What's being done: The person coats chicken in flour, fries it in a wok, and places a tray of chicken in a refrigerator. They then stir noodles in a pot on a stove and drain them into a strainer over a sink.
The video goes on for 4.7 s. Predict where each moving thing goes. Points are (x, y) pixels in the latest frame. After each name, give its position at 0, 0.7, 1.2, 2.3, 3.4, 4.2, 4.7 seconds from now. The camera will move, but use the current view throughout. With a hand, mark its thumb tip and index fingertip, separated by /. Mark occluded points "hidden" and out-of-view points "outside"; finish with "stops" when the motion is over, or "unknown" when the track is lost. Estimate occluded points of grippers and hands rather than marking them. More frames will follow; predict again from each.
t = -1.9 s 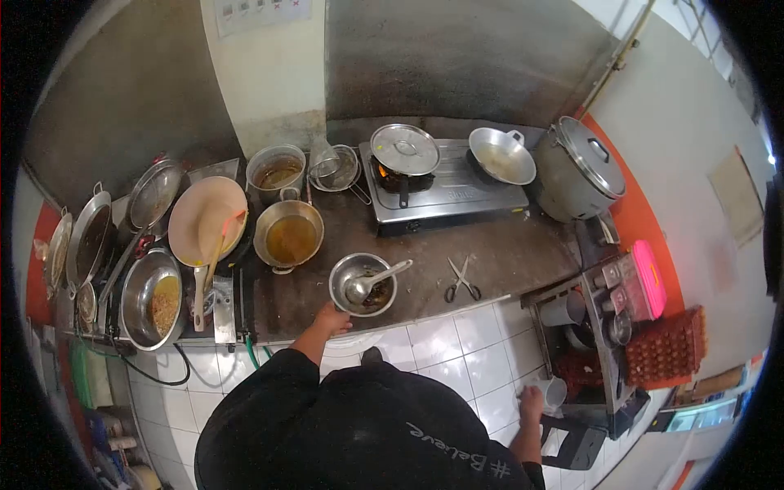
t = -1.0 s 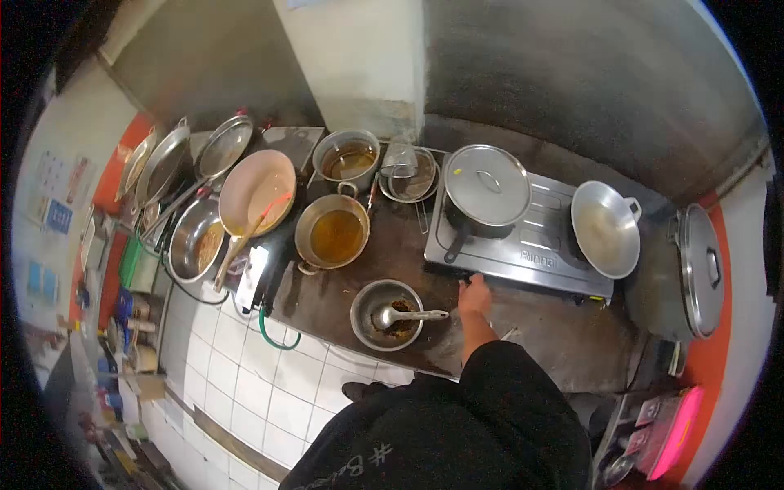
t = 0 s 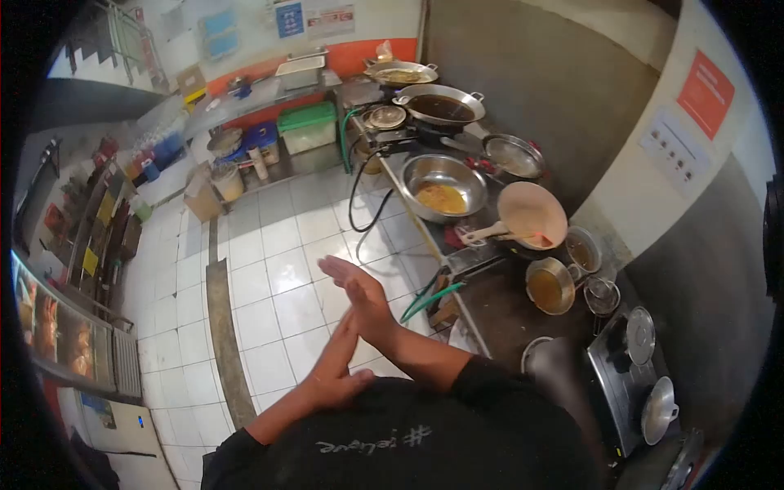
left hand: (378, 375)/(364, 312) (96, 201)/(123, 175) (79, 194)/(94, 174) (83, 173)/(91, 171) (60, 163)/(58, 162) (47, 153)/(47, 152) (48, 153)/(47, 151)
right hand: (349, 278)/(330, 261) (146, 235)/(138, 206) (101, 175)/(99, 165) (84, 170)/(80, 171) (74, 158)/(72, 158) (55, 150)/(54, 147) (52, 148)/(52, 147)

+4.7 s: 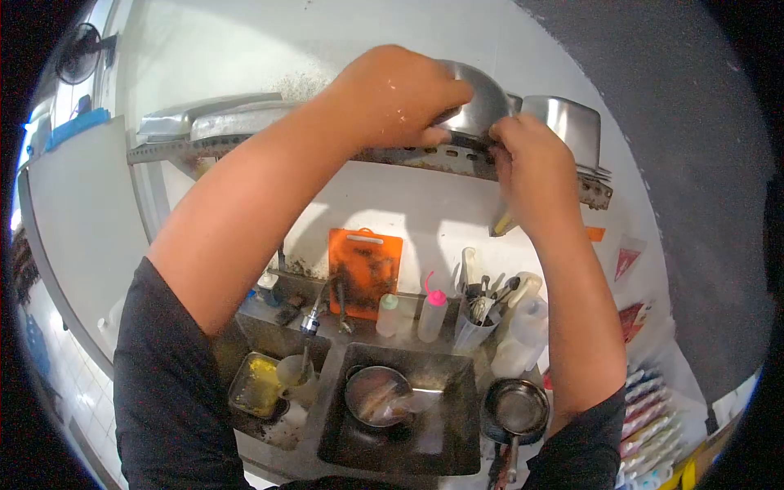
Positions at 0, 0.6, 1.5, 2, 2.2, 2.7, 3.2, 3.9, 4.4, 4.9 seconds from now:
large steel mixing bowls: (466, 100) (462, 69) (468, 56) (467, 48) (469, 49) (463, 49) (448, 54) (447, 108) (424, 120) (424, 120)
small steel bowl: hidden hidden hidden hidden hidden hidden (522, 175) (439, 401) (403, 447) (397, 442)
small steel bowl: hidden hidden (424, 119) (409, 100) (414, 101) (411, 108) (529, 117) (436, 428) (399, 472) (394, 467)
left hand: (436, 128)/(438, 102) (411, 69)/(422, 57) (423, 45)/(421, 37) (406, 51)/(407, 32) (407, 51)/(409, 34) (407, 54)/(408, 36) (403, 62)/(403, 49) (375, 192)/(399, 134) (395, 449)/(406, 420) (358, 460)/(373, 431)
right hand: (502, 150)/(503, 139) (465, 148)/(491, 140) (415, 119)/(462, 98) (392, 119)/(446, 80) (398, 113)/(449, 78) (445, 146)/(455, 111) (600, 161)/(614, 152) (488, 421)/(493, 415) (434, 453)/(444, 448) (434, 463)/(440, 460)

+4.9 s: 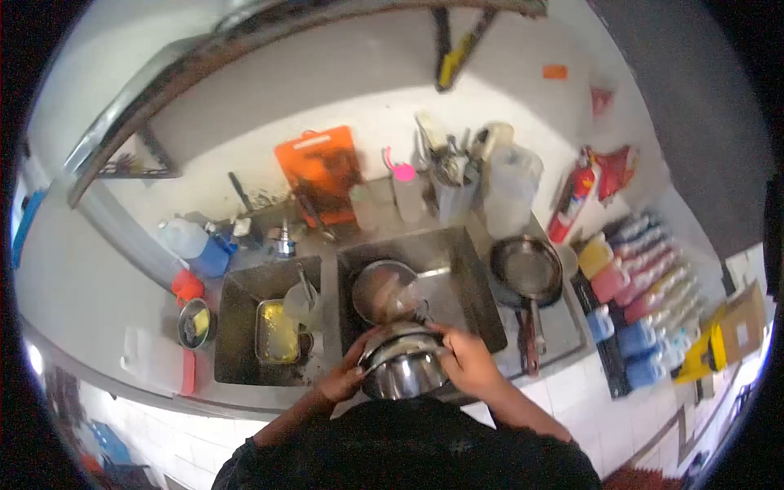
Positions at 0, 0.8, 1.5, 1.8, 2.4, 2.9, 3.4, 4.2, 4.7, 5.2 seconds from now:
large steel mixing bowls: (257, 10) (257, 10) outside outside outside outside outside hidden hidden hidden
small steel bowl: (399, 339) (217, 193) (179, 111) (179, 112) (197, 197) (267, 321) (320, 373) (202, 484) outside hidden
small steel bowl: (404, 370) (384, 11) outside outside hidden hidden hidden hidden hidden hidden
left hand: (362, 374)/(375, 334) (223, 140)/(249, 99) (171, 43)/(204, 17) (176, 34)/(199, 14) (183, 134)/(190, 119) (266, 336)/(263, 309) (291, 422)/(275, 401) outside outside unknown
right hand: (445, 354)/(449, 348) (483, 14)/(531, 66) outside outside outside (389, 218)/(382, 198) (350, 376)/(347, 357) (267, 465)/(262, 455) outside/(175, 485) outside

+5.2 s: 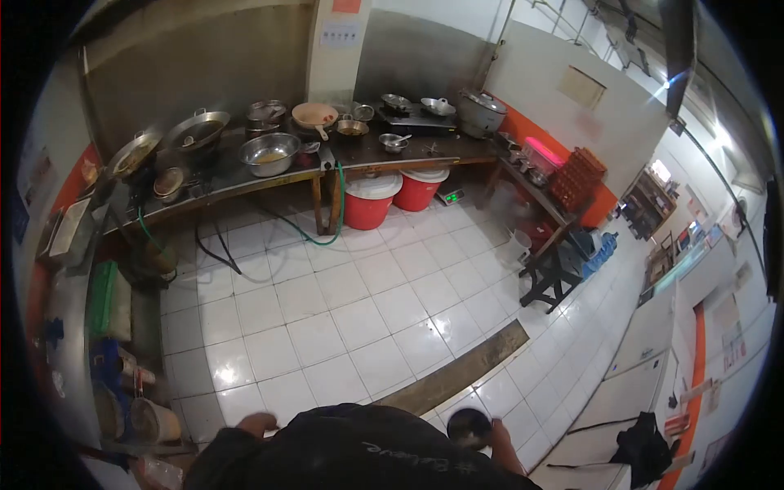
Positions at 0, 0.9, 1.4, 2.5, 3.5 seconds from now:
round metal lid: (396, 99) (396, 99) (396, 99) (398, 96) (343, 102)
small steel bowl: (469, 429) (475, 207) (439, 148) (424, 136) (424, 136)
left hand: (278, 432)/(276, 424) (343, 270)/(338, 269) (370, 166)/(363, 169) (407, 108)/(397, 107) (366, 168)/(361, 177)
right hand: (484, 434)/(495, 423) (487, 217)/(490, 215) (448, 160)/(451, 162) (402, 95)/(401, 95) (341, 101)/(340, 104)

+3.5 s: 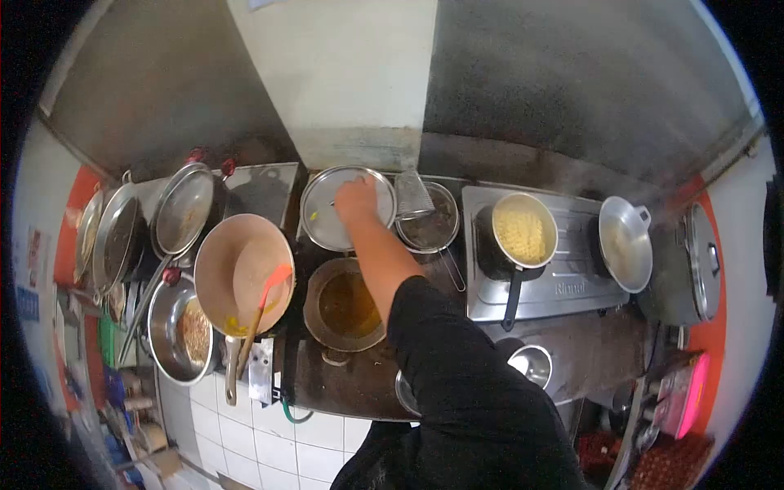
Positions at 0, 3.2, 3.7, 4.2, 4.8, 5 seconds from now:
metal ladle: hidden (549, 242) (447, 379) stops
right hand: (346, 197)/(347, 197) (579, 258)/(573, 248) (480, 391)/(475, 385) (515, 341)/(514, 336) (516, 323)/(516, 323) (517, 299)/(512, 301)

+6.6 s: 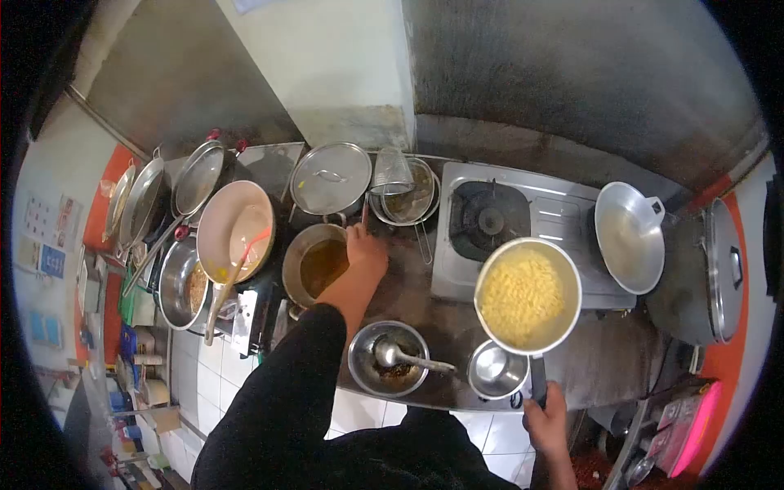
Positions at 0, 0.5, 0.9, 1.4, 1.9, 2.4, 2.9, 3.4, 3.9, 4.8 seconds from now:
black-handled saucepan of noodles: (528, 295) (557, 291) (531, 285) (364, 310) (140, 434) (143, 487) outside hidden hidden hidden
mesh strainer with wooden handle: (391, 171) (388, 172) (412, 173) (205, 400) outside outside outside hidden hidden hidden
left hand: (381, 259)/(376, 249) (385, 248)/(378, 243) (387, 238)/(382, 221) outside/(209, 487) outside outside outside unknown
right hand: (527, 404)/(532, 401) (552, 393)/(560, 385) (540, 392)/(544, 386) (411, 444)/(409, 436) outside/(174, 486) outside outside unknown

